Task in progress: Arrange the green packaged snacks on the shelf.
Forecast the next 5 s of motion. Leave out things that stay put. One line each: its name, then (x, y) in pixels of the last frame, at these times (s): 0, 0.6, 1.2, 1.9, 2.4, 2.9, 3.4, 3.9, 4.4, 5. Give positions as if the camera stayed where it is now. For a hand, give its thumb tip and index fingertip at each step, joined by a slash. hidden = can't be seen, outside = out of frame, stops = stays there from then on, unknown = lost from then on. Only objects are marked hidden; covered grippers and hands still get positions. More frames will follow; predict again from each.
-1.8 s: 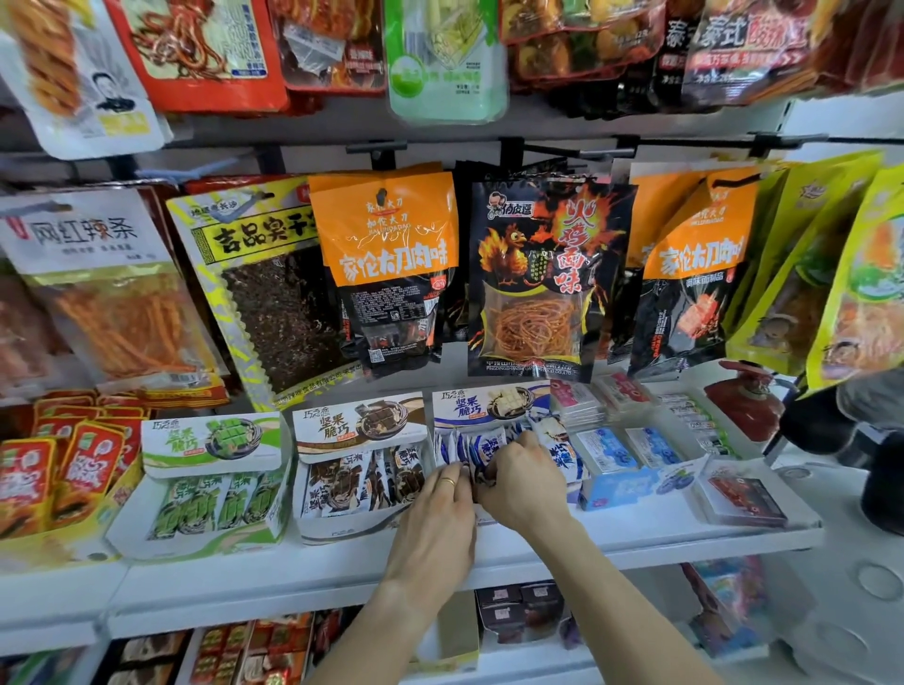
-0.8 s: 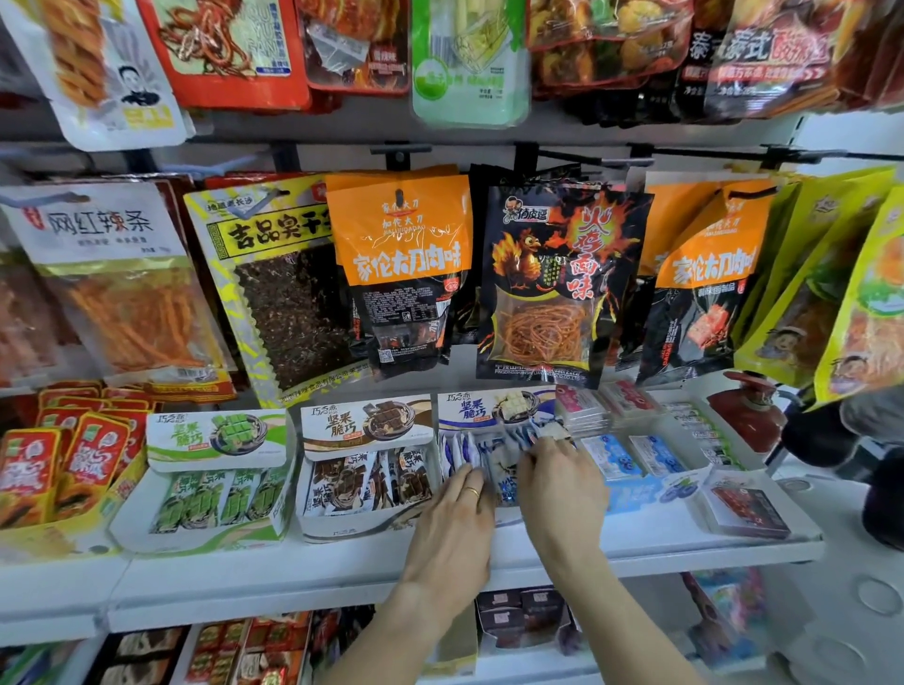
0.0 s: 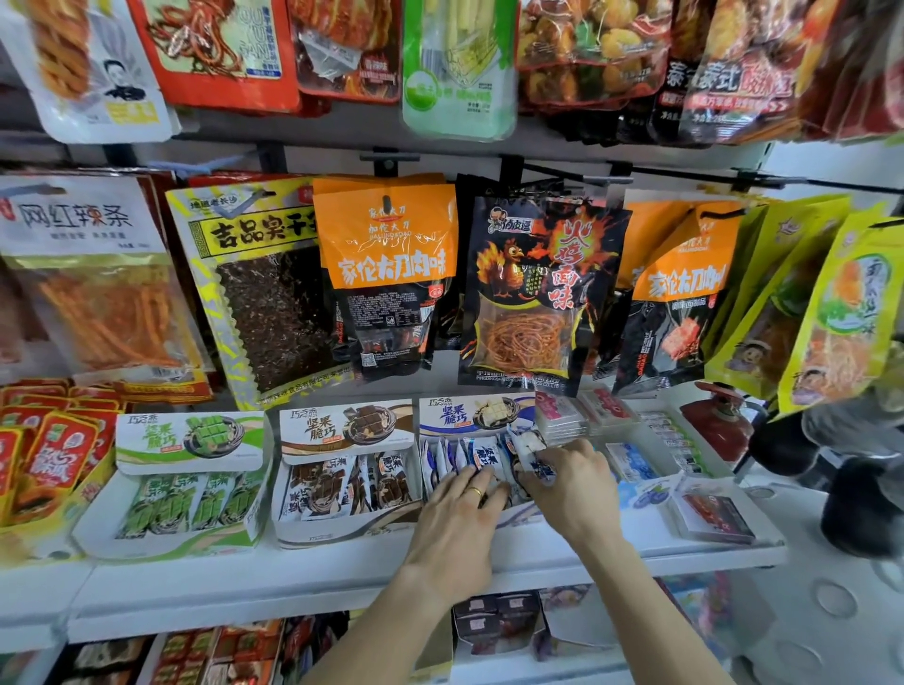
bunch of blue and white snack packets: (530, 452) (518, 448) (534, 465) (534, 465) (534, 465) (500, 449) (493, 452) (492, 455) (493, 453) (504, 452)
left hand: (478, 525)/(506, 467) (478, 533)/(483, 466) (449, 551)/(443, 503) (413, 539)/(427, 459) (437, 516)/(446, 455) (418, 522)/(431, 483) (450, 496)/(456, 483) (453, 467)/(447, 463) (486, 520)/(474, 505) (463, 529)/(461, 478)
right hand: (525, 474)/(536, 456) (533, 482)/(535, 492) (451, 485)/(474, 491) (425, 480)/(462, 475) (457, 471)/(480, 460) (471, 482)/(483, 480) (481, 465)/(496, 467) (484, 479)/(501, 479) (484, 482)/(501, 475) (472, 479)/(488, 478)

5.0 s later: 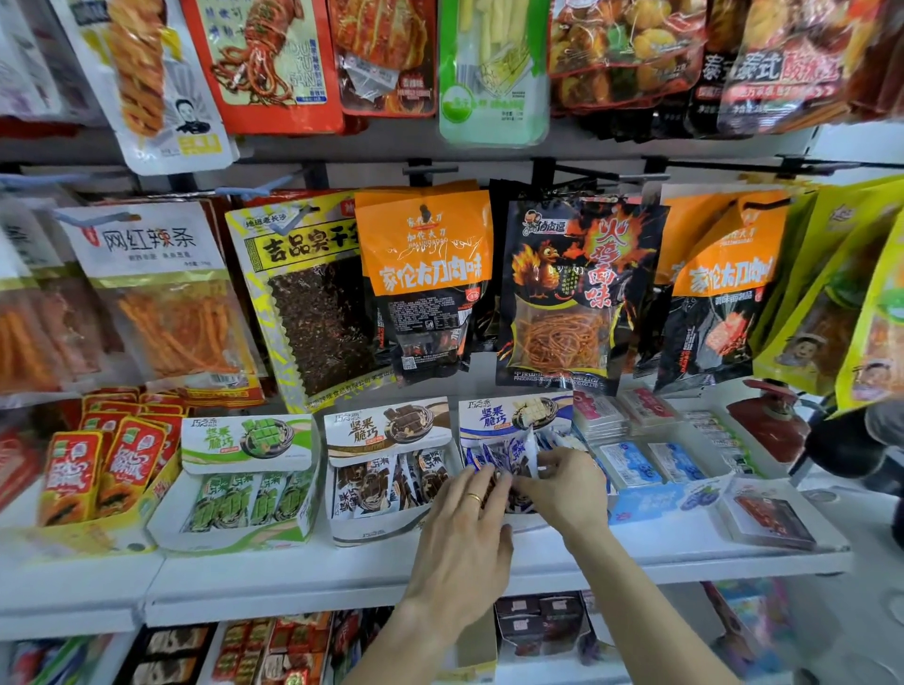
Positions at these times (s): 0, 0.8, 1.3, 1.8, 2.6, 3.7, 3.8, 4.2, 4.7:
bunch of blue and white snack packets: (544, 452) (580, 463) (580, 463) (548, 457) (566, 460) stops
left hand: (505, 528)/(501, 478) (484, 539)/(481, 491) (500, 531)/(516, 481) (506, 537)/(522, 480) (469, 528)/(522, 471) (373, 556)/(398, 513) (372, 544)/(392, 505) (373, 560)/(384, 504) (360, 555)/(386, 505)
right hand: (512, 479)/(529, 477) (491, 467)/(510, 485) (573, 483)/(597, 461) (544, 502)/(551, 511) (566, 510)/(568, 497) (536, 528)/(532, 516) (531, 525)/(526, 499) (479, 520)/(477, 486) (467, 528)/(497, 505)

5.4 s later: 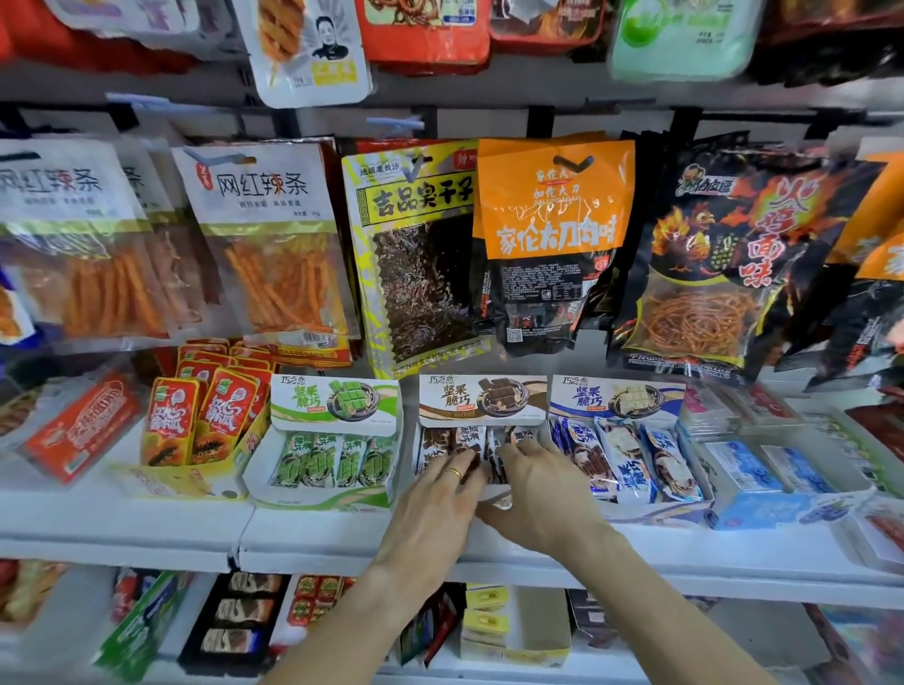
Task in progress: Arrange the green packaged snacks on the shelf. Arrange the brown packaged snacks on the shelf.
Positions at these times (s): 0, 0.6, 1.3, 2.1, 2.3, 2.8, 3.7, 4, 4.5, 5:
small clear box with dark red label: (884, 530) (884, 530) (884, 530) (884, 530) (884, 530) (884, 530) (900, 542) (714, 636) (564, 675) (654, 617)
left hand: (450, 504)/(486, 450) (462, 514)/(484, 466) (454, 507)/(487, 450) (316, 543)/(340, 505) (319, 546)/(344, 497) (557, 531)/(587, 473) (582, 532)/(590, 490) (613, 657)/(596, 630) outside outside/(621, 639)
right hand: (473, 498)/(499, 470) (484, 529)/(506, 492) (487, 543)/(521, 490) (452, 535)/(421, 495) (456, 521)/(427, 476) (666, 533)/(664, 507) (860, 549)/outside (705, 682)/(765, 657) outside/(620, 668) (711, 648)/(704, 624)

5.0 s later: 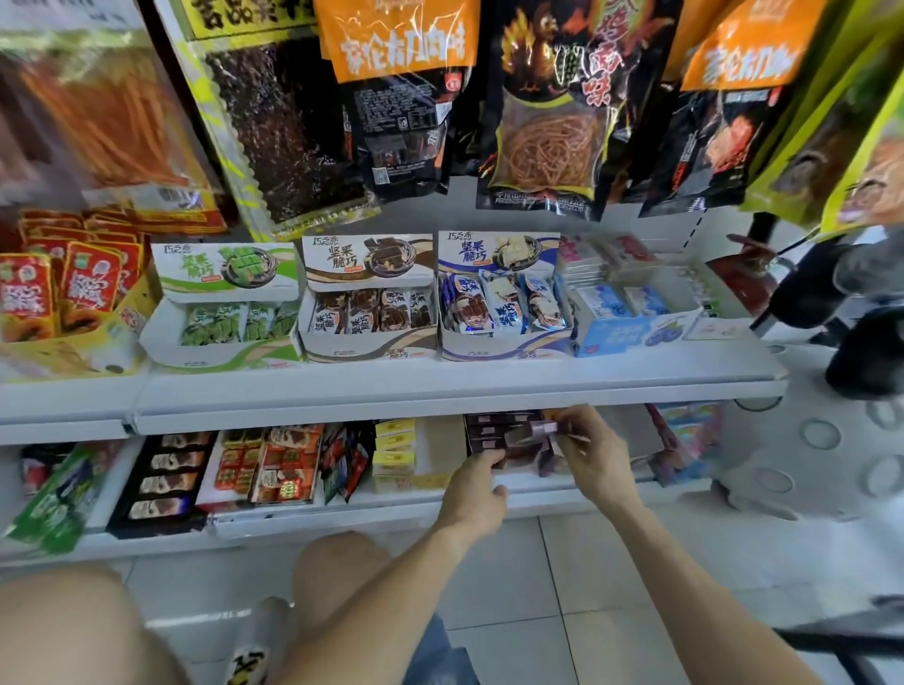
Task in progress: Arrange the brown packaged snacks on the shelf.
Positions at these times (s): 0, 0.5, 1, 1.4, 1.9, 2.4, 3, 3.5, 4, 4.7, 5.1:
left hand: (499, 484)/(500, 451) (490, 486)/(512, 430) (495, 484)/(516, 430) (493, 486)/(514, 430) (473, 470)/(484, 443) (156, 450)/(147, 405) outside outside outside outside outside
right hand: (565, 444)/(559, 426) (565, 441)/(558, 424) (548, 452)/(540, 445) (550, 473)/(540, 453) (491, 459)/(488, 424) (237, 407)/(237, 370) outside/(13, 282) outside/(14, 345) (0, 367)/(12, 338) (42, 464)/(41, 447) (12, 520)/(15, 462)

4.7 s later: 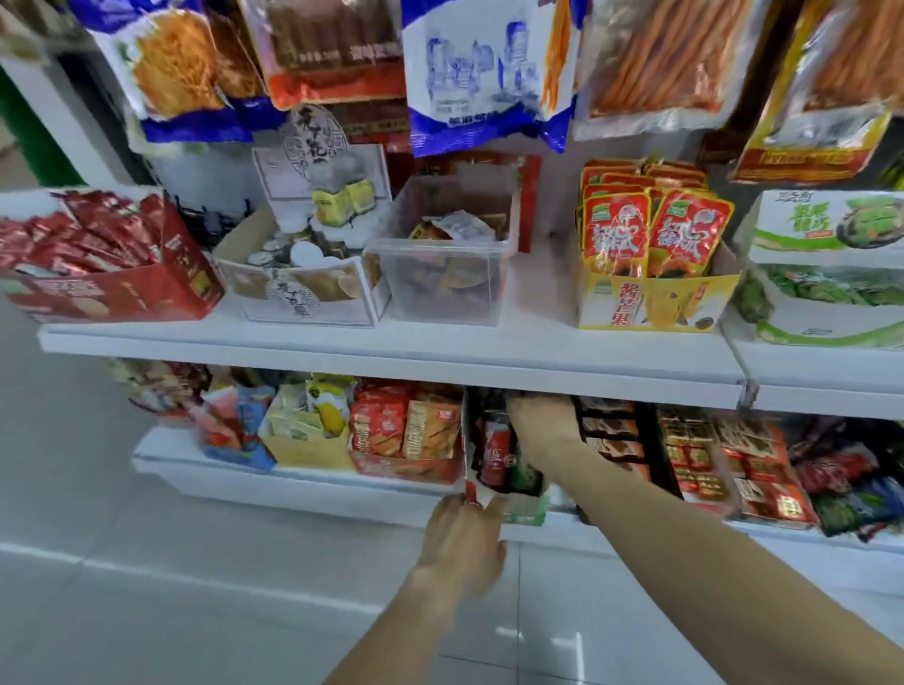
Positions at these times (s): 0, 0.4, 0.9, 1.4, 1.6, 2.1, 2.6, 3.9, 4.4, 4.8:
small jar with yellow label: (339, 198) (339, 198) (339, 198) (339, 198) (339, 198) (335, 209) (347, 207) (269, 209) (262, 213) (262, 213)
left hand: (499, 530)/(499, 488) (487, 516)/(499, 490) (409, 307)/(403, 260) (380, 288)/(399, 214) (322, 268)/(325, 218) (249, 261)/(260, 251) (255, 234)/(260, 220) (229, 222)/(234, 184) (289, 231)/(293, 208) (289, 231)/(295, 220)
right hand: (535, 426)/(519, 409) (541, 481)/(527, 419) (471, 297)/(474, 274) (479, 298)/(471, 244) (441, 270)/(439, 236) (307, 189)/(310, 140) (322, 182)/(320, 155) (260, 212)/(244, 176) (337, 236)/(344, 232) (333, 245)/(345, 222)

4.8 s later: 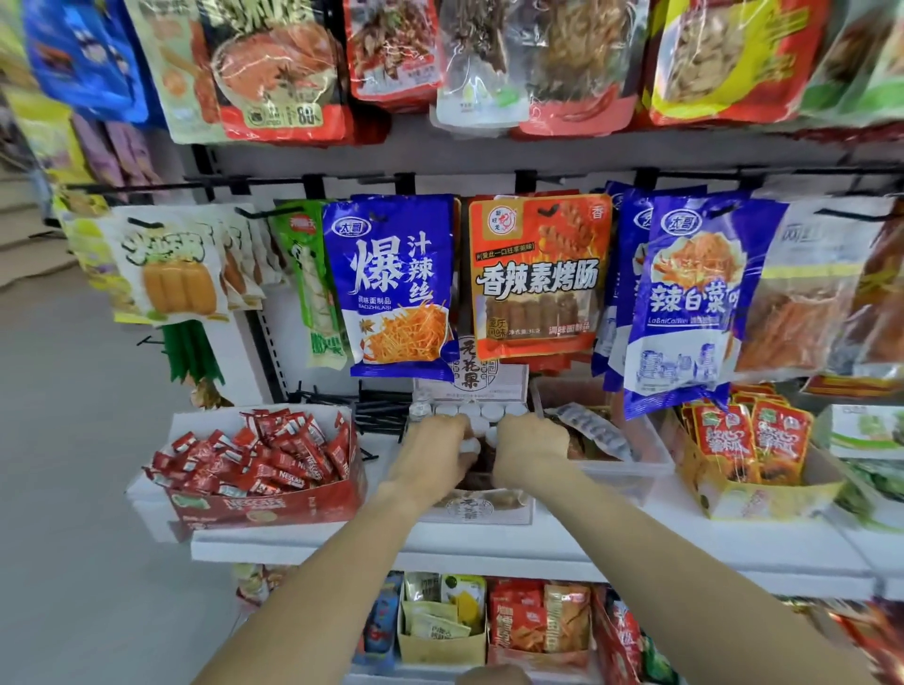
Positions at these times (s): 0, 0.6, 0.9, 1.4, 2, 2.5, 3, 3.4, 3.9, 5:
white-topped bag of spicy strips: (887, 311) (887, 311) (887, 311) (887, 311) (887, 311) (887, 311) (887, 311) (887, 311) (898, 287) outside
left hand: (468, 447)/(468, 434) (442, 451)/(446, 435) (436, 452)/(443, 443) (444, 453)/(441, 436) (500, 427)/(489, 413) (721, 428)/(680, 381) outside/(891, 459) outside outside outside
right hand: (512, 462)/(510, 434) (487, 453)/(484, 436) (494, 455)/(479, 441) (501, 461)/(481, 449) (528, 455)/(526, 438) (846, 446)/(900, 388) outside outside outside outside

